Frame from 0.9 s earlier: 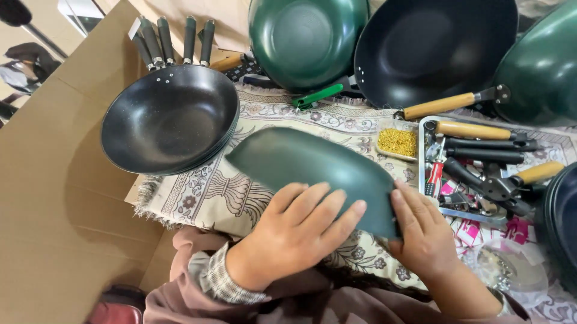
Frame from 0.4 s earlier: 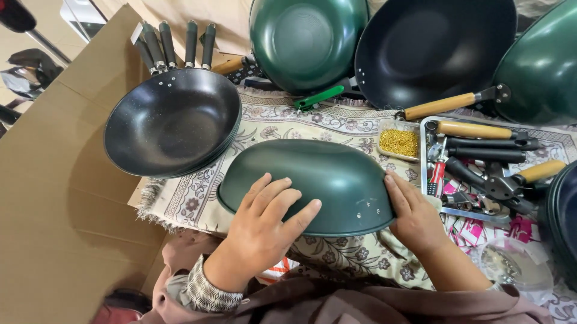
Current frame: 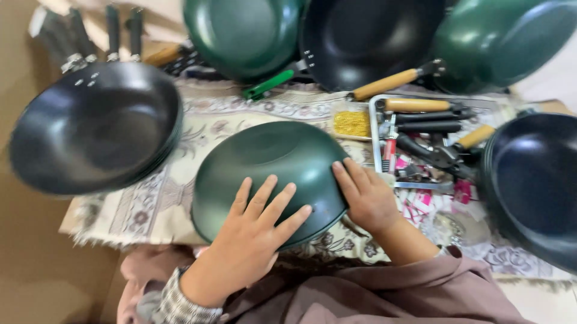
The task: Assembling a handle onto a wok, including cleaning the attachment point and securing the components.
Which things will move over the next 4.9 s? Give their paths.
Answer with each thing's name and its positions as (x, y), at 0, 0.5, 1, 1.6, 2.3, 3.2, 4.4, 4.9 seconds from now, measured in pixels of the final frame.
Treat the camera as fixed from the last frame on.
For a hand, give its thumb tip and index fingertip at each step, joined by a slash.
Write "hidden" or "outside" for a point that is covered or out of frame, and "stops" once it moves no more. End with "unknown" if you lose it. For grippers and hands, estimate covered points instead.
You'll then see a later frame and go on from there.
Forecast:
dark green wok without handle: (270, 183) (280, 184) (284, 178) (270, 173) (255, 152) (253, 157) (262, 156) (262, 156)
metal handle bracket: hidden hidden hidden (402, 176) (425, 154) (343, 200) (316, 195) (315, 202)
pale green cleaning rag: (377, 193) (388, 180) (377, 195) stops
left hand: (273, 235)/(309, 210) (310, 235)/(334, 219) (310, 235)/(329, 219) (283, 222)/(306, 206) (267, 186)/(299, 169) (269, 202)/(293, 178) (281, 195)/(302, 182) (281, 194)/(301, 182)
right hand: (353, 187)/(337, 166) (349, 219)/(341, 177) (420, 175)/(409, 166) (415, 176)/(405, 167) (447, 158)/(436, 147) (358, 181)/(355, 161) (341, 242)/(321, 195) (320, 220)/(315, 201)

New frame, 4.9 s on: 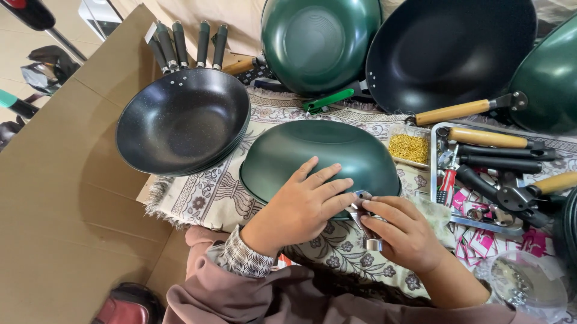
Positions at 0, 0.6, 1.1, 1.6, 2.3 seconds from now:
dark green wok without handle: (320, 167) (320, 167) (322, 167) (332, 170) (331, 171)
left hand: (332, 205)/(353, 198) (323, 206)/(348, 198) (328, 206)/(346, 199) (333, 206)/(349, 206) (331, 208)/(350, 210)

